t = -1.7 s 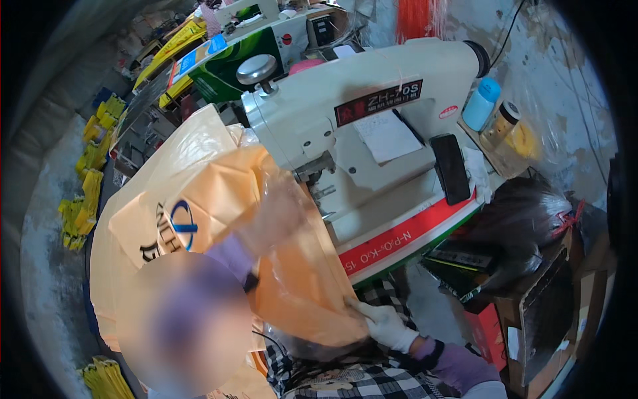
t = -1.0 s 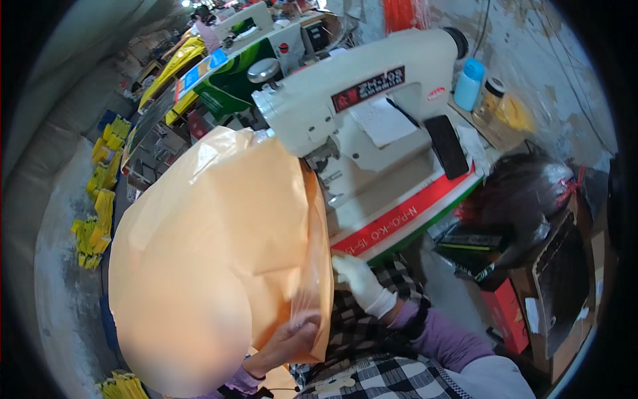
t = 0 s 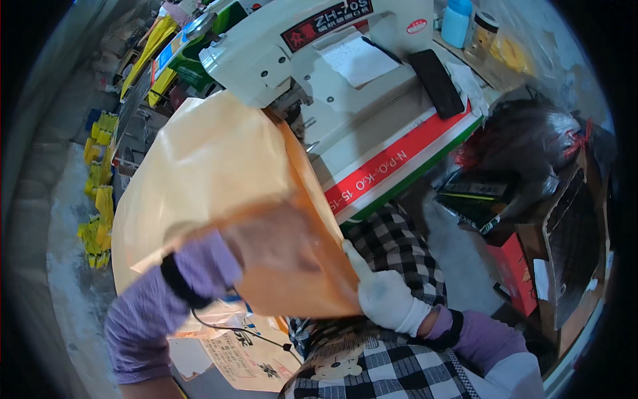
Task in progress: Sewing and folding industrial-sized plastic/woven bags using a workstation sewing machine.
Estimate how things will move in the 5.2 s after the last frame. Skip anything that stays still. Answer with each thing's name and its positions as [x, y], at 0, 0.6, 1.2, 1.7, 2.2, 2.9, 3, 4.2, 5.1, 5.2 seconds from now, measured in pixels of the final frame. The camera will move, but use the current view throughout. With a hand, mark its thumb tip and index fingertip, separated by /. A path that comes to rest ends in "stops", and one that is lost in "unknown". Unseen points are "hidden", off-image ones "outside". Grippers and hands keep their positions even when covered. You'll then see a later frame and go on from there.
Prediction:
peach woven bag with printed logo: [244, 195] [222, 186] [211, 214] [210, 218] [208, 218] [221, 215] [221, 214] [219, 204] [214, 211] [214, 214]
left hand: [309, 270]/[304, 249] [361, 308]/[340, 293] [342, 313]/[335, 303] [295, 297]/[302, 293] [313, 300]/[314, 290] [346, 300]/[357, 288] [344, 299]/[357, 287] [301, 170]/[307, 178] [314, 193]/[322, 197] [317, 198]/[325, 199]
right hand: [359, 286]/[351, 241] [309, 184]/[306, 152] [331, 193]/[326, 180] [307, 184]/[314, 164] [324, 185]/[326, 175] [348, 238]/[346, 208] [350, 238]/[347, 208] [308, 189]/[303, 183] [326, 223]/[332, 187] [326, 226]/[333, 190]

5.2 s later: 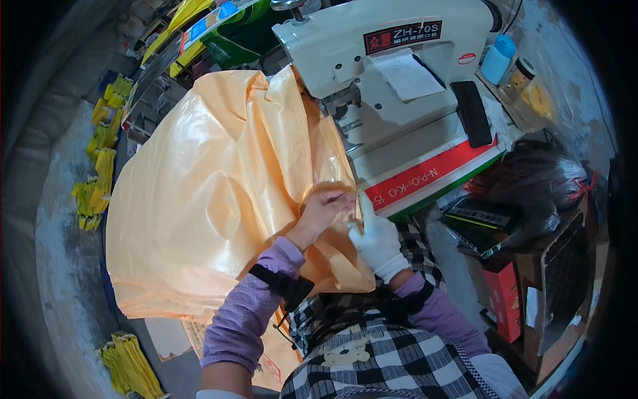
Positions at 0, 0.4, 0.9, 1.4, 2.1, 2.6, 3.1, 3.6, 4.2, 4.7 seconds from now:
peach woven bag with printed logo: [239, 195] [237, 192] [250, 169] [240, 159] [258, 188] [265, 189] [266, 190] [265, 184] [262, 175] [255, 151]
left hand: [348, 197]/[354, 200] [353, 207]/[357, 204] [321, 199]/[309, 195] [266, 121]/[283, 110] [376, 312]/[368, 308] [331, 173]/[319, 155] [360, 231]/[368, 209] [333, 152]/[331, 131] [308, 194]/[309, 186] [231, 257]/[219, 243]
right hand: [352, 226]/[364, 192] [359, 216]/[365, 181] [371, 213]/[363, 179] [341, 162]/[336, 134] [352, 295]/[345, 292] [366, 303]/[369, 292] [364, 305]/[369, 292] [362, 310]/[377, 298] [374, 264]/[379, 254] [332, 229]/[330, 222]

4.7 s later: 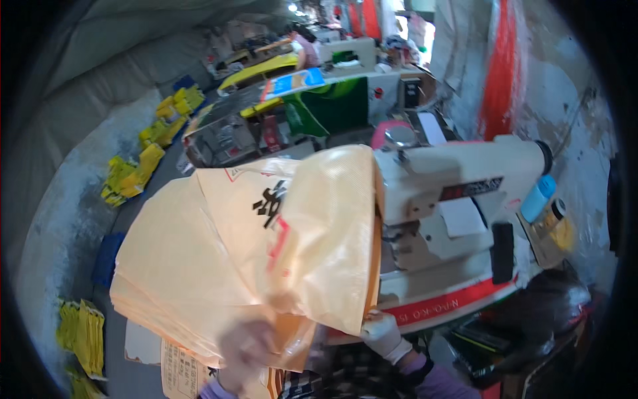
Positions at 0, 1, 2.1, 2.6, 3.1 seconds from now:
peach woven bag with printed logo: [304, 234] [181, 309] [220, 382] [229, 387] [223, 393]
left hand: [268, 329]/[262, 315] [67, 342]/[69, 318] outside outside outside
right hand: [353, 328]/[353, 322] outside/[287, 393] [295, 330]/[294, 325] [295, 340]/[294, 335] [378, 191]/[355, 167]

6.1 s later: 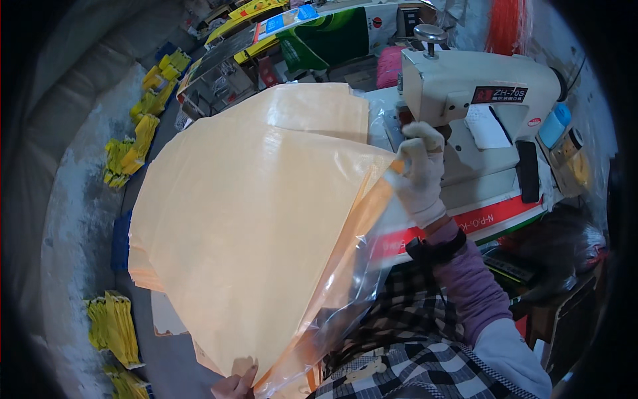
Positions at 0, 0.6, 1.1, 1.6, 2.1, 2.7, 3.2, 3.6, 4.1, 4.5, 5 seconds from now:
peach woven bag with printed logo: [259, 234] [287, 214] [356, 228] [354, 226] [342, 199] [346, 189] [305, 186] [338, 192] [344, 211] [337, 213] [337, 215]
left hand: [244, 380]/[253, 368] [230, 112]/[236, 102] [388, 139]/[400, 139] [384, 147]/[395, 145] [378, 257]/[375, 240] [388, 289]/[390, 276] [385, 310]/[379, 317] [420, 302]/[419, 302] [415, 335]/[410, 325] [416, 332]/[411, 325] [422, 339]/[428, 328]
right hand: [392, 161]/[397, 149] [412, 284]/[407, 271] [471, 318]/[468, 303] [454, 319]/[450, 310] [445, 293]/[450, 266] [441, 267]/[440, 247] [373, 252]/[370, 237] [417, 253]/[423, 227] [431, 300]/[432, 286] [429, 232]/[434, 228] [443, 315]/[439, 316]

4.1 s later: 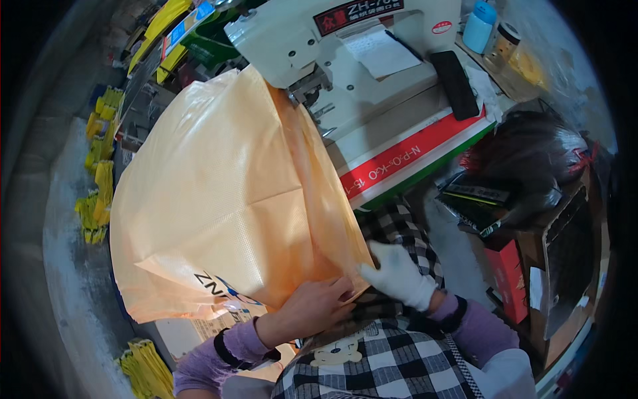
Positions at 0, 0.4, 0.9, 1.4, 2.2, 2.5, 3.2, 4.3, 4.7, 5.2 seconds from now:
peach woven bag with printed logo: [244, 199] [242, 204] [242, 205] [245, 207] [241, 211] [242, 208] [242, 155] [219, 192] [212, 203] [208, 203]
left hand: [353, 304]/[343, 294] [353, 301]/[344, 295] [369, 304]/[371, 292] [378, 307]/[375, 289] [376, 311]/[369, 303] [377, 307]/[371, 291] [254, 172]/[240, 165] [354, 258]/[342, 251] [349, 255]/[349, 252] [287, 250]/[290, 247]
right hand: [360, 263]/[362, 246] [346, 188]/[352, 181] [387, 274]/[387, 274] [382, 264]/[380, 234] [357, 243]/[350, 242] [354, 236]/[362, 196] [342, 182]/[331, 149] [360, 231]/[356, 216] [319, 149]/[324, 120] [323, 141]/[332, 112]

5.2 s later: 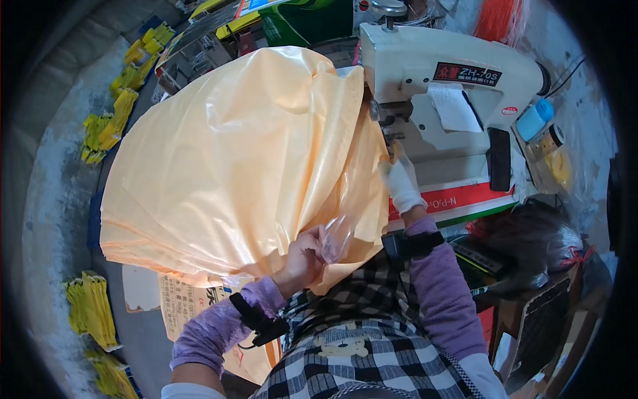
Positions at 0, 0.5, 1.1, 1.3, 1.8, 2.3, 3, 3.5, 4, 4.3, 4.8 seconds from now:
peach woven bag with printed logo: [254, 170] [255, 171] [266, 165] [277, 167] [287, 166] [285, 159] [285, 166] [275, 170] [280, 178] [298, 164] [250, 142]
left hand: [320, 245]/[323, 242] [352, 260]/[352, 251] [371, 280]/[373, 267] [369, 283]/[377, 272] [345, 170]/[318, 160] [334, 307]/[332, 301] [378, 175]/[379, 160] [371, 159]/[369, 145] [371, 201]/[378, 176] [342, 159]/[333, 156] [277, 228]/[301, 217]
right hand: [380, 160]/[396, 139] [384, 171]/[384, 170] [378, 239]/[384, 242] [382, 242]/[388, 222] [386, 222]/[390, 188] [327, 222]/[339, 199] [361, 289]/[362, 283] [356, 301]/[357, 293] [365, 293]/[371, 288] [382, 274]/[383, 264] [347, 226]/[349, 215]

